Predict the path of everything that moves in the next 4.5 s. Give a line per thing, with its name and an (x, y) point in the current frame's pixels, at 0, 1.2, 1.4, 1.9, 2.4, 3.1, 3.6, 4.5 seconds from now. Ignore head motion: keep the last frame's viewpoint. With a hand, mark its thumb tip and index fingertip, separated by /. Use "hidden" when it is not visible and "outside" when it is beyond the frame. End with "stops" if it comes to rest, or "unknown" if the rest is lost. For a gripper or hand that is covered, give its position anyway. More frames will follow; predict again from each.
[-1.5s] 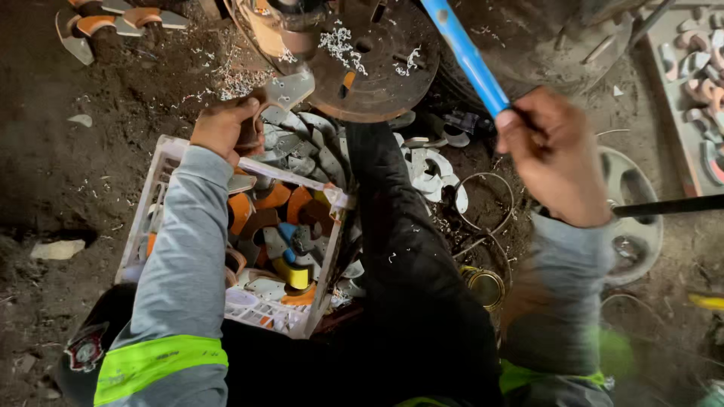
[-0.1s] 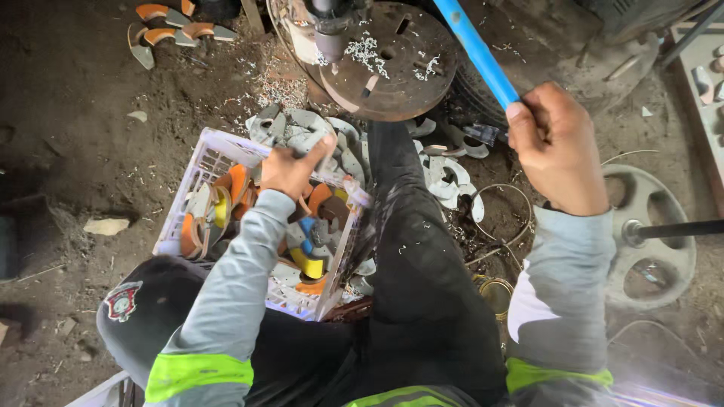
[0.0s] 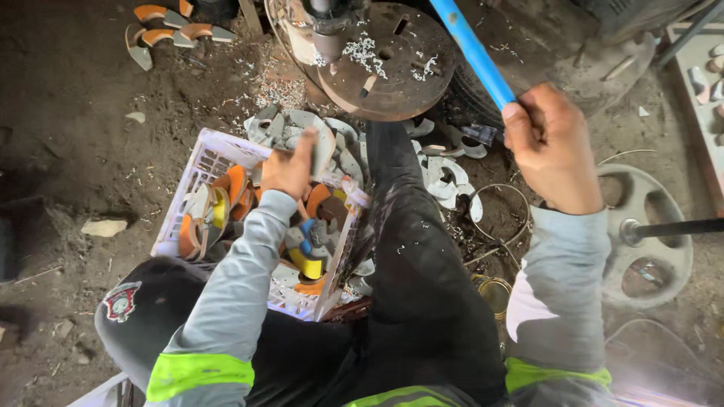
blue drill press lever handle: (475, 54) (483, 50) (484, 53) (500, 53) (499, 54) (483, 64) (488, 61) (466, 54)
curved blue piece with grey metal plate: (305, 234) (305, 234) (305, 234) (305, 234) (305, 234) (303, 234) (302, 235) (336, 93)
left hand: (313, 139)/(300, 169) (306, 111)/(296, 95) (336, 79)/(328, 75) (340, 76)/(330, 70) (285, 139)/(289, 139) (315, 219)/(317, 201) (296, 231)/(295, 217) (318, 89)/(307, 97)
right hand: (509, 110)/(517, 119) (521, 103)/(520, 114) (523, 102)/(521, 109) (532, 85)/(524, 108) (534, 84)/(523, 107) (512, 100)/(503, 114) (517, 103)/(508, 113) (494, 106)/(486, 111)

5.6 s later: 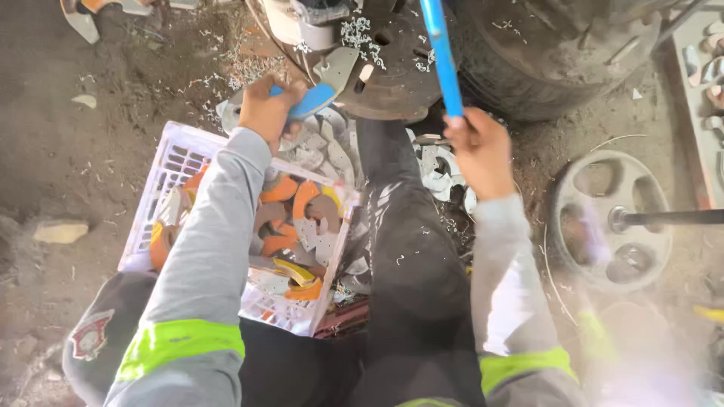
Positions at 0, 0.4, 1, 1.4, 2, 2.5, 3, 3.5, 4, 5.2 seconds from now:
blue drill press lever handle: (441, 52) (503, 59) (457, 61) (501, 64) (499, 58) (468, 63) (476, 66) (474, 64) (444, 52) (495, 54)
curved blue piece with grey metal plate: (324, 90) (315, 90) (313, 86) (311, 87) (302, 95) (299, 103) (298, 103) (298, 103) (295, 100) (310, 80)
left hand: (302, 85)/(289, 96) (296, 85)/(286, 95) (291, 80)/(280, 88) (290, 83)/(280, 90) (281, 89)/(271, 96) (272, 101)/(265, 105) (272, 101)/(261, 105) (271, 100)/(262, 103) (269, 99)/(263, 103) (301, 113)/(292, 63)
right hand: (455, 115)/(450, 115) (538, 124)/(529, 141) (469, 125)/(466, 126) (531, 138)/(520, 149) (530, 126)/(527, 143) (490, 135)/(487, 141) (490, 134)/(489, 138) (492, 133)/(489, 138) (459, 118)/(458, 117) (525, 124)/(521, 140)

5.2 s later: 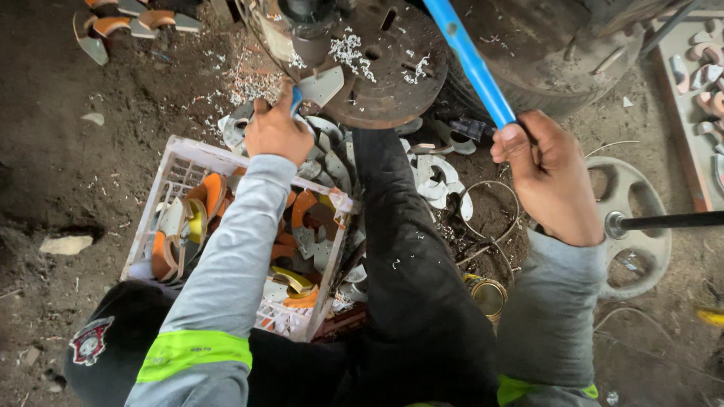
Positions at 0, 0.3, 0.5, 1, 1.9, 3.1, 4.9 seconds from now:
blue drill press lever handle: (473, 64) (466, 68) (451, 70) (478, 72) (470, 73) (435, 72) (468, 81)
curved blue piece with grey metal plate: (303, 94) (309, 92) (310, 92) (303, 87) (289, 96) (285, 102) hidden
left hand: (296, 126)/(287, 79) (302, 121)/(292, 75) (303, 122)/(292, 76) (299, 116)/(287, 71) (283, 130)/(270, 79) (274, 136)/(266, 88) (252, 270)/(259, 265)
right hand: (504, 129)/(503, 144) (493, 134)/(489, 145) (472, 138)/(469, 144) (510, 138)/(507, 153) (503, 136)/(503, 148) (449, 132)/(450, 138) (493, 141)/(488, 153)

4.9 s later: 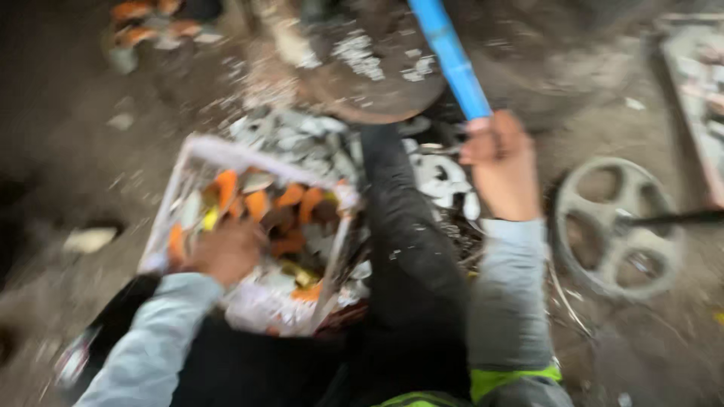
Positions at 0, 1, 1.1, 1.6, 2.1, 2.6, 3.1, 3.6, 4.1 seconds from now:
blue drill press lever handle: (454, 61) (437, 33) (433, 37) (444, 43) (442, 45) (437, 49) (415, 47) (418, 50) (449, 55)
curved yellow piece with grey metal plate: (296, 272) (295, 190) (292, 194) (349, 193) (316, 116) (314, 97) stops
left hand: (254, 253)/(260, 250) (279, 200)/(292, 183) (275, 192)/(291, 181) (326, 198)/(322, 193) (312, 139)/(307, 115) (303, 121)/(304, 96) stops
right hand: (479, 118)/(476, 131) (470, 116)/(468, 128) (472, 116)/(468, 127) (476, 111)/(473, 127) (477, 109)/(473, 128) (470, 118)/(468, 131) (436, 119)/(434, 122) (437, 119)/(439, 128) (472, 130)/(472, 145)

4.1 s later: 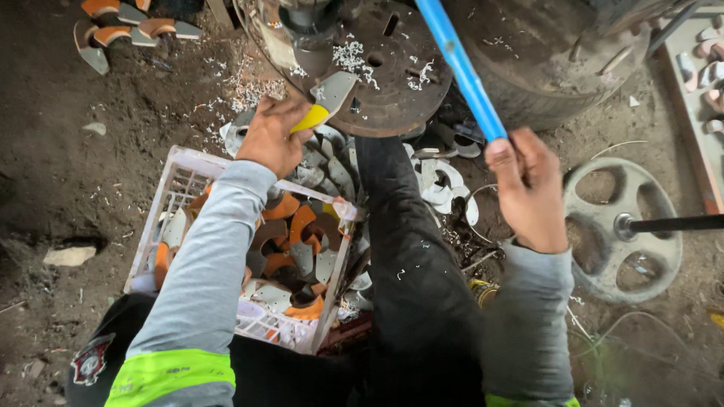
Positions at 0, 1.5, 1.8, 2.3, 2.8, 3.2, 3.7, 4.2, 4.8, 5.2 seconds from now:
blue drill press lever handle: (464, 72) (447, 75) (458, 77) (433, 76) (482, 72) (458, 69) (440, 74) (458, 77) (435, 71) (485, 71)
curved yellow piece with grey metal plate: (320, 110) (311, 105) (309, 105) (307, 109) (304, 116) (296, 120) (298, 121) (295, 124) (296, 119) (391, 255)
left hand: (306, 134)/(308, 108) (298, 129)/(301, 97) (296, 129)/(300, 97) (294, 131)/(298, 100) (292, 142)/(291, 113) (284, 148)/(286, 116) (283, 148)/(287, 116) (280, 150)/(285, 118) (282, 148)/(285, 118) (353, 243)/(370, 227)
right hand: (488, 153)/(487, 167) (459, 141)/(457, 148) (468, 142)/(471, 151) (450, 136)/(452, 143) (507, 138)/(507, 157) (479, 140)/(479, 152) (454, 134)/(454, 144) (472, 141)/(470, 148) (450, 129)/(453, 137) (523, 141)/(517, 154)

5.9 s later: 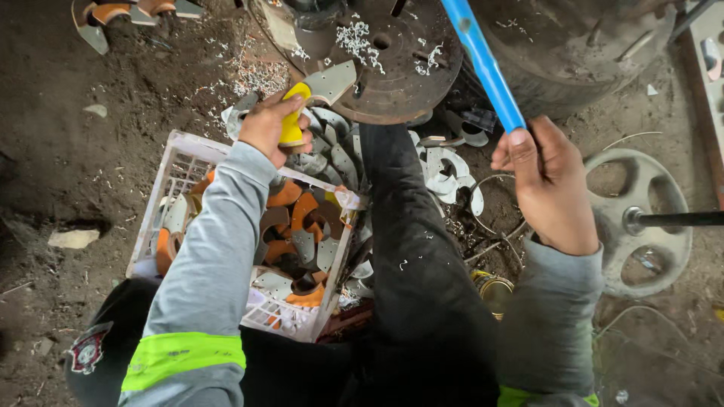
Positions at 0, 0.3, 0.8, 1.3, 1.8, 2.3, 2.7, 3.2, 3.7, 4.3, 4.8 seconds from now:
blue drill press lever handle: (485, 66) (477, 66) (468, 67) (474, 72) (478, 68) (472, 68) (471, 70) (519, 53) (481, 64) (478, 68) (475, 68)
curved yellow piece with grey metal plate: (305, 93) (303, 91) (303, 91) (298, 79) (294, 80) (278, 104) (278, 102) (279, 124) (292, 184) (298, 205) (298, 209)
left hand: (298, 99)/(305, 93) (297, 95)/(304, 91) (295, 92)/(299, 92) (291, 82)/(296, 83) (286, 88)/(292, 83) (272, 111)/(278, 107) (270, 110)/(277, 107) (274, 131)/(284, 122) (287, 145)/(288, 175) (319, 174)/(285, 163) (298, 162)/(303, 169)
right hand: (514, 130)/(507, 148) (507, 136)/(500, 152) (490, 136)/(490, 152) (500, 141)/(497, 159) (501, 139)/(498, 156) (500, 135)/(497, 156) (498, 143)/(494, 159) (564, 122)/(549, 151) (515, 130)/(508, 153) (510, 136)/(505, 159) (506, 131)/(500, 151)

